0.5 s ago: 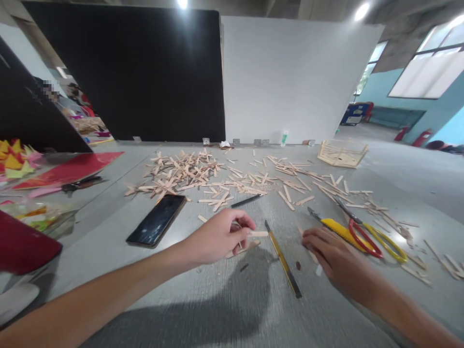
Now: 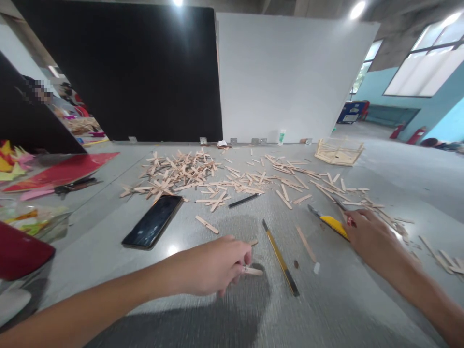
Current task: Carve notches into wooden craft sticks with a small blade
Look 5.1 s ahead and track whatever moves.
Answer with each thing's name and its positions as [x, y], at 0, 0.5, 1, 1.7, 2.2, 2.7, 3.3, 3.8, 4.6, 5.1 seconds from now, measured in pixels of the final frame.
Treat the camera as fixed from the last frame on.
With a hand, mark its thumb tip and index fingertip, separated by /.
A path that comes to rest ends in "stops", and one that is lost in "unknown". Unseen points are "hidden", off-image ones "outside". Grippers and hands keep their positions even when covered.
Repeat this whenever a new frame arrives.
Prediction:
red and yellow scissors: [350, 220] [342, 215] [326, 227] [332, 231] stops
slim yellow and black craft knife: [280, 257] [280, 257] [280, 257] [296, 251] [294, 255] [290, 264] [286, 275] [284, 273] [289, 286] [299, 270]
notched wooden craft stick: [246, 271] hidden hidden [258, 230] [257, 252] [256, 254] [258, 256] [263, 258] stops
left hand: [242, 271]/[244, 278] [219, 196]/[233, 195] [229, 207]/[235, 203] [260, 233]/[254, 246] [256, 251]/[255, 261] [255, 254]/[251, 265] [257, 257]/[251, 270] [261, 263]/[256, 276] [260, 262]/[256, 276] [260, 260]/[255, 271]

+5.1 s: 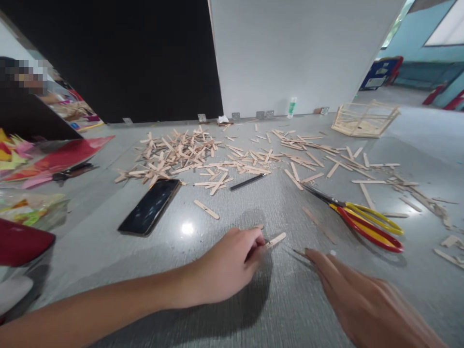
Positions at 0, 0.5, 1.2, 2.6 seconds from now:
slim yellow and black craft knife: [313, 264] [307, 275] [309, 276] [311, 275]
notched wooden craft stick: [269, 245] [268, 245] [269, 247] [270, 235]
left hand: [265, 249]/[260, 261] [264, 252]/[260, 261] [263, 249]/[261, 261] [273, 244]/[271, 259]
right hand: [347, 292]/[304, 255] [341, 303]/[295, 257] [340, 308]/[287, 259] [308, 282]/[285, 247]

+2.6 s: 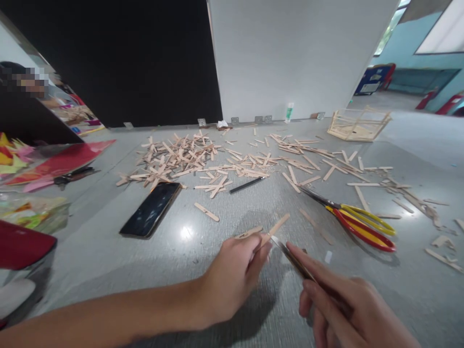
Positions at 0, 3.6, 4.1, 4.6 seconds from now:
notched wooden craft stick: [268, 236] [317, 298] [309, 296] [306, 307]
left hand: [271, 245]/[269, 259] [319, 320]/outside [321, 342]/outside outside

